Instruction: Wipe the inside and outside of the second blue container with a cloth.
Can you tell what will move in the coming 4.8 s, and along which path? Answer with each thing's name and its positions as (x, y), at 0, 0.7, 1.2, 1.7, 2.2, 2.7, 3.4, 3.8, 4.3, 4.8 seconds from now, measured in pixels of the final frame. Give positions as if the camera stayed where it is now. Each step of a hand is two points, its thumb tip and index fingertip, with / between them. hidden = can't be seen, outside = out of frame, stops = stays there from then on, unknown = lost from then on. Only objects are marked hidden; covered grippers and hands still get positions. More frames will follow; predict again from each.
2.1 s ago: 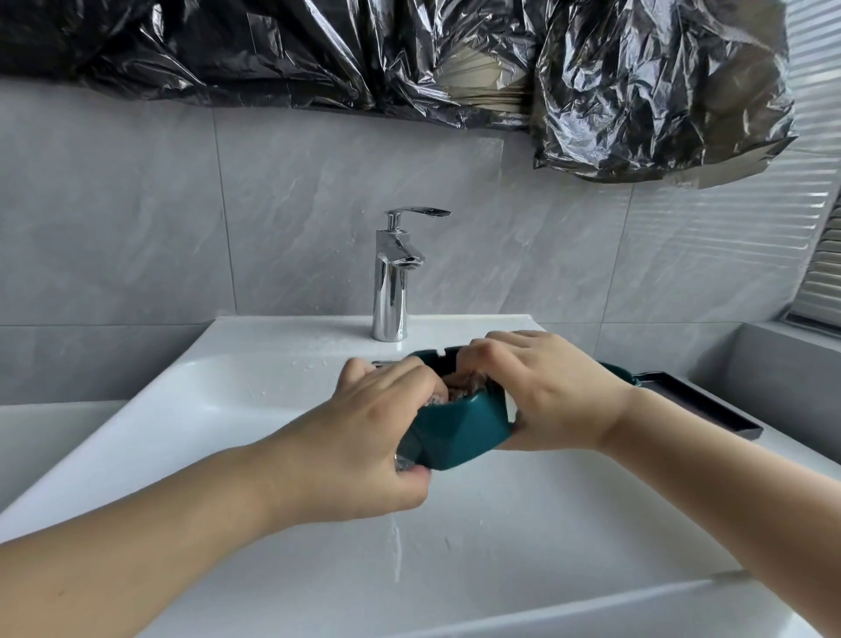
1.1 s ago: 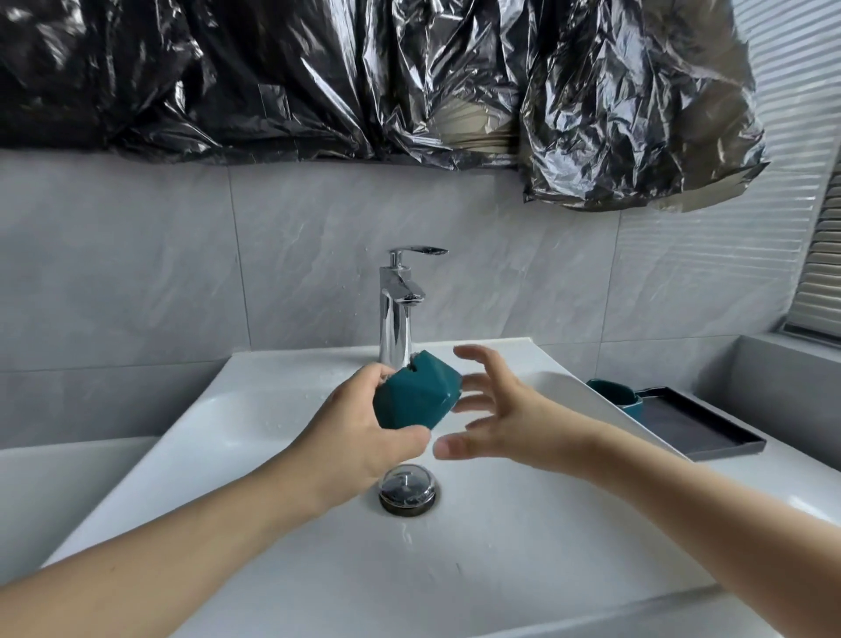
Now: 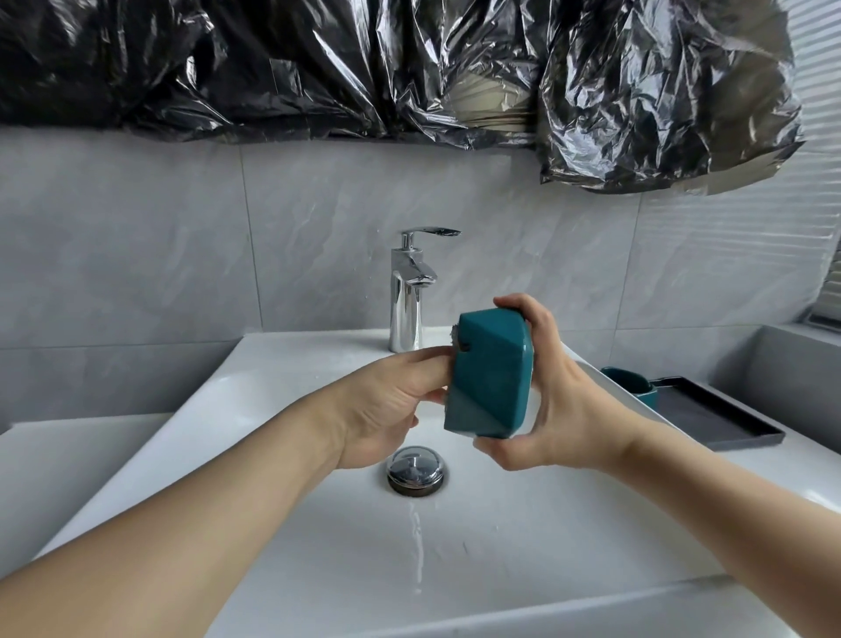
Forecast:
teal hexagonal ceramic container: (489, 374) (496, 348) (474, 355) (497, 379) (502, 383) (498, 400) (499, 382) (497, 393) (490, 383) (487, 371)
gray-brown cloth: (452, 345) (461, 397) (423, 400) (430, 421) (430, 433) (451, 430) (433, 441) (431, 456) (430, 445) (427, 446)
left hand: (486, 361)/(506, 367) (495, 370)/(450, 341) (465, 375)/(433, 342) (440, 341)/(454, 346) (456, 372)/(450, 390) (482, 419)/(473, 347) (463, 373)/(456, 361) (468, 400)/(450, 361) (463, 384)/(461, 340) (456, 374)/(459, 338)
right hand: (474, 438)/(491, 306) (467, 432)/(488, 305) (451, 412)/(476, 298) (487, 417)/(495, 364) (486, 414)/(520, 373) (468, 434)/(500, 382) (488, 412)/(504, 368) (484, 418)/(514, 380) (482, 407)/(497, 343) (486, 406)/(492, 359)

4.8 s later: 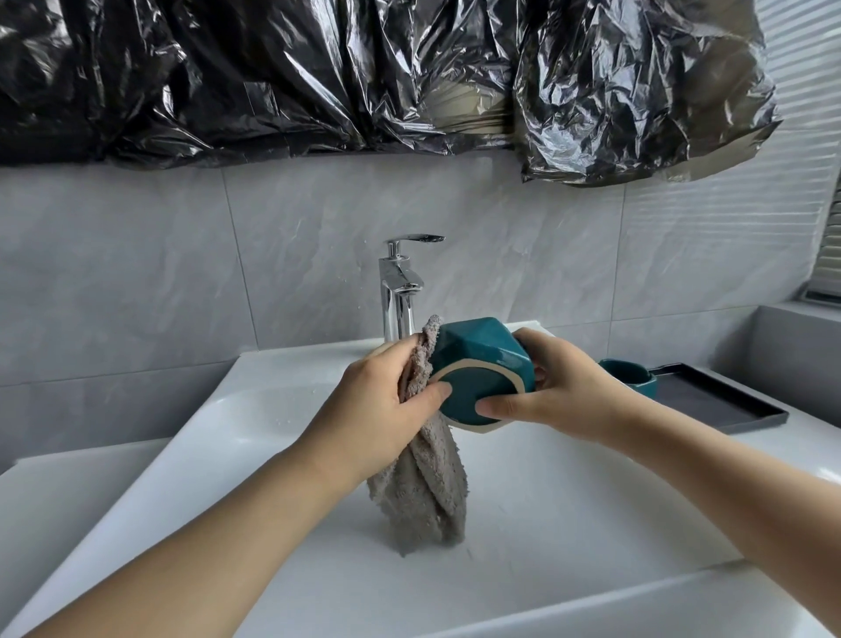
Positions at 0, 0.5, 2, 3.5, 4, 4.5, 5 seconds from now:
teal hexagonal ceramic container: (480, 374) (488, 402) (476, 371) (489, 396) (457, 370) (474, 367) (486, 355)
gray-brown cloth: (423, 454) (420, 479) (424, 477) (424, 476) (411, 466) (402, 460) (410, 448)
left hand: (447, 379)/(448, 344) (472, 412)/(461, 347) (441, 365)/(443, 359) (460, 391)/(459, 328) (432, 348)/(432, 355) (405, 333)/(422, 318) (401, 342)/(441, 318)
right hand: (481, 409)/(484, 361) (480, 431)/(499, 386) (475, 393)/(489, 359) (471, 412)/(496, 382) (462, 451)/(464, 314) (473, 442)/(476, 300) (480, 413)/(484, 292)

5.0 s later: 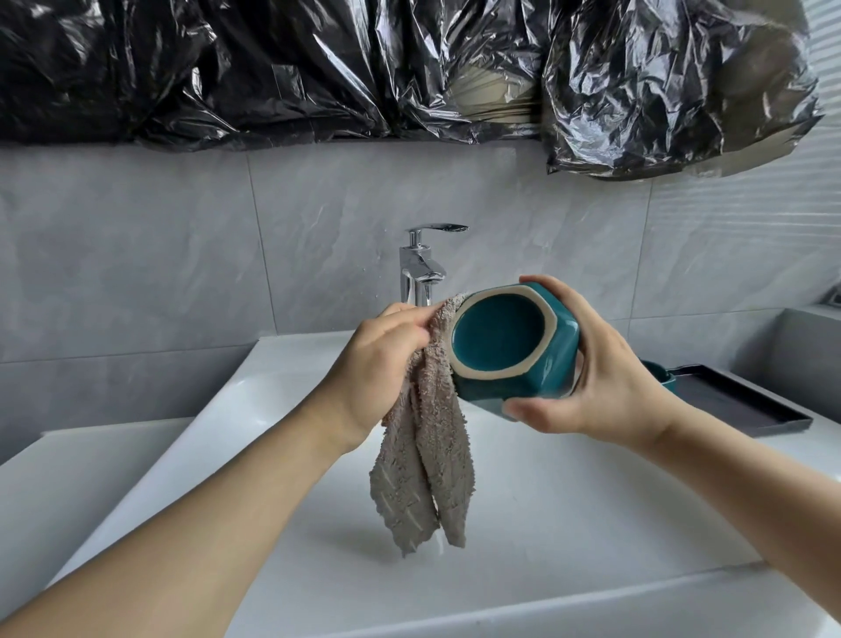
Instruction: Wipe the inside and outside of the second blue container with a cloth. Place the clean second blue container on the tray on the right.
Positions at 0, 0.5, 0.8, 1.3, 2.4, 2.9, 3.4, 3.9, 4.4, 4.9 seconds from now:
teal hexagonal ceramic container: (513, 345) (531, 336) (524, 342) (508, 386) outside hidden (672, 347) (813, 7) outside (752, 360)
gray-brown cloth: (426, 437) (446, 451) (458, 474) (437, 455) (480, 615) outside outside hidden hidden hidden
left hand: (425, 329)/(464, 308) (481, 360)/(501, 331) (507, 381)/(527, 357) (454, 336)/(464, 321) (601, 556)/(612, 502) outside (619, 321)/(625, 324) (778, 21)/(769, 0) outside (714, 366)/(731, 371)
right hand: (505, 403)/(512, 282) (509, 378)/(519, 299) (504, 415)/(502, 313) (484, 455)/(477, 330) outside/(825, 311) unknown

